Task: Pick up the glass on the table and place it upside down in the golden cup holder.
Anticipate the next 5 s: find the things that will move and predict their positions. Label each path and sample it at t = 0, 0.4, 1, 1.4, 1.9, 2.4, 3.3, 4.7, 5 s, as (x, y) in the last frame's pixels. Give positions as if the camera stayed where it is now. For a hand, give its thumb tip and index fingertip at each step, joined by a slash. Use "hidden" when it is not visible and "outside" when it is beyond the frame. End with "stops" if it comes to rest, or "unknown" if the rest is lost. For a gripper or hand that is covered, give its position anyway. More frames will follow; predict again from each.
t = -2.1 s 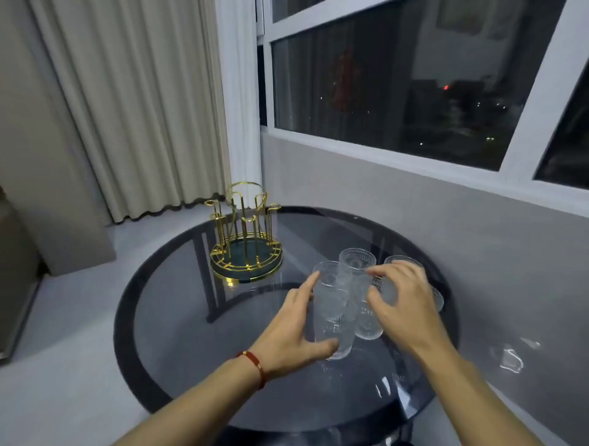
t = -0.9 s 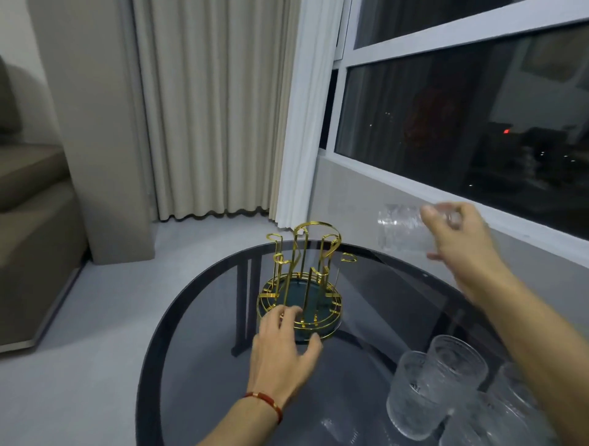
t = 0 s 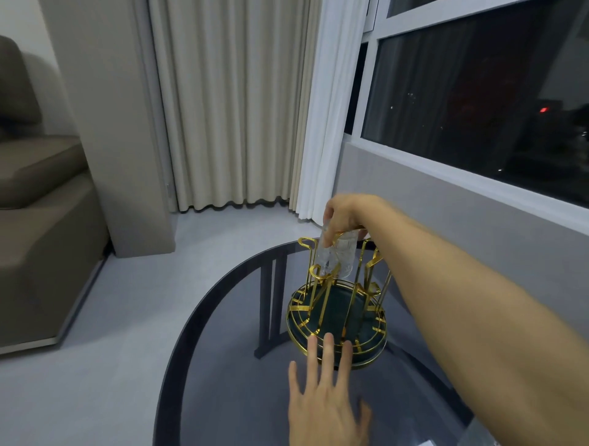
clear textured glass: outside outside outside outside (410, 410) (444, 307) (309, 256) (306, 264) (306, 264)
left hand: (372, 426)/(347, 360) (369, 418)/(349, 357) outside/(476, 380) outside/(490, 395) (440, 421)/(390, 359) (360, 375)/(345, 344) (373, 406)/(339, 344) outside outside
right hand: (323, 248)/(330, 225) (334, 217)/(332, 213) (588, 445)/(539, 399) outside (460, 445)/(449, 405) (484, 310)/(463, 287) (291, 240)/(307, 217) outside outside

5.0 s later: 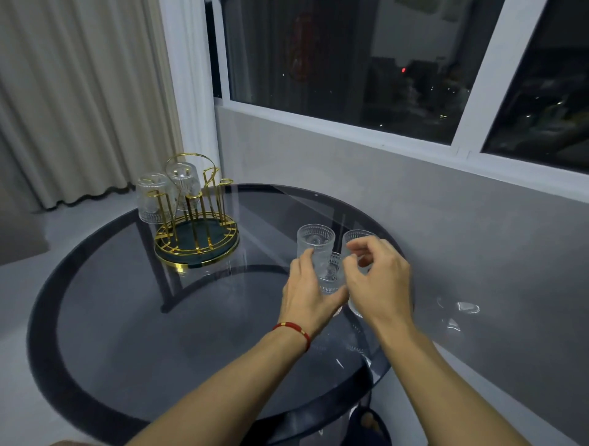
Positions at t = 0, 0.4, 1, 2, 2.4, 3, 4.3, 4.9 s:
clear textured glass: (329, 279) (276, 296) (244, 244) (214, 167) (212, 179) (213, 185) stops
clear textured glass: (378, 282) (378, 282) (378, 282) hidden hidden hidden (309, 275) (225, 256)
left hand: (352, 284)/(313, 245) (294, 281)/(262, 262) (215, 241)/(220, 252) (211, 282)/(200, 259) (211, 281)/(201, 258) (208, 278)/(200, 255) (296, 271)/(285, 239) (217, 251)/(207, 232)
right hand: (353, 257)/(347, 248) (296, 259)/(282, 249) (252, 231)/(261, 225) (215, 163)/(221, 133) (223, 182)/(208, 153) (250, 180)/(233, 164) (281, 292)/(305, 242) (246, 251)/(230, 258)

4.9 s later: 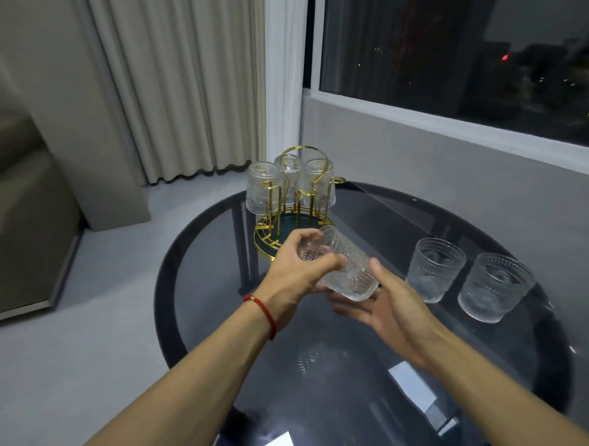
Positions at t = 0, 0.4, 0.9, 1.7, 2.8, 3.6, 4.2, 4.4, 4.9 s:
clear textured glass: (341, 264) (346, 240) (273, 174) (268, 207) stops
clear textured glass: (433, 269) (433, 269) (433, 269) (433, 269) (444, 270) (366, 276) (373, 256) (373, 208) (338, 186)
left hand: (348, 262)/(327, 235) (297, 283)/(295, 242) (301, 290)/(295, 246) (296, 286)/(296, 249) (467, 287)/(421, 229) (377, 277)/(346, 246) (320, 279)/(308, 251) stops
right hand: (367, 263)/(343, 265) (357, 235)/(370, 207) (260, 158)/(279, 129) (259, 188)/(274, 172) (488, 287)/(481, 262) (388, 272)/(375, 275) (386, 250)/(388, 243) (380, 197)/(398, 187) (328, 175)/(353, 150)

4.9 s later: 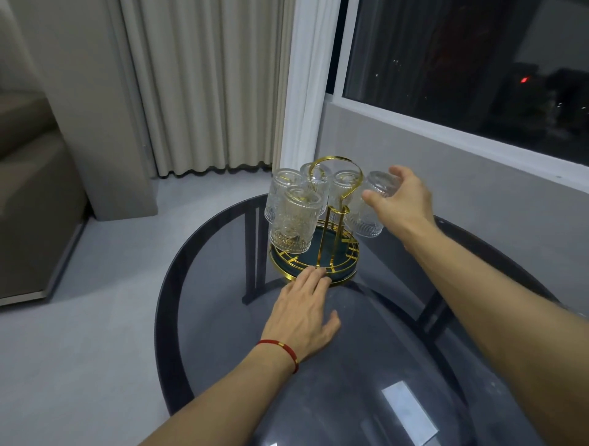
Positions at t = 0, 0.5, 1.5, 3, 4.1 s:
clear textured glass: (373, 204) (362, 219) (373, 209) stops
clear textured glass: (553, 329) (553, 329) (545, 336) (387, 224) (331, 228)
left hand: (338, 307)/(328, 275) (336, 306)/(328, 276) (430, 356)/(422, 311) (342, 317)/(329, 270) (340, 327)/(338, 279)
right hand: (362, 190)/(391, 164) (351, 222)/(381, 182) (516, 331)/(581, 334) (386, 219)/(418, 189) (326, 222)/(340, 191)

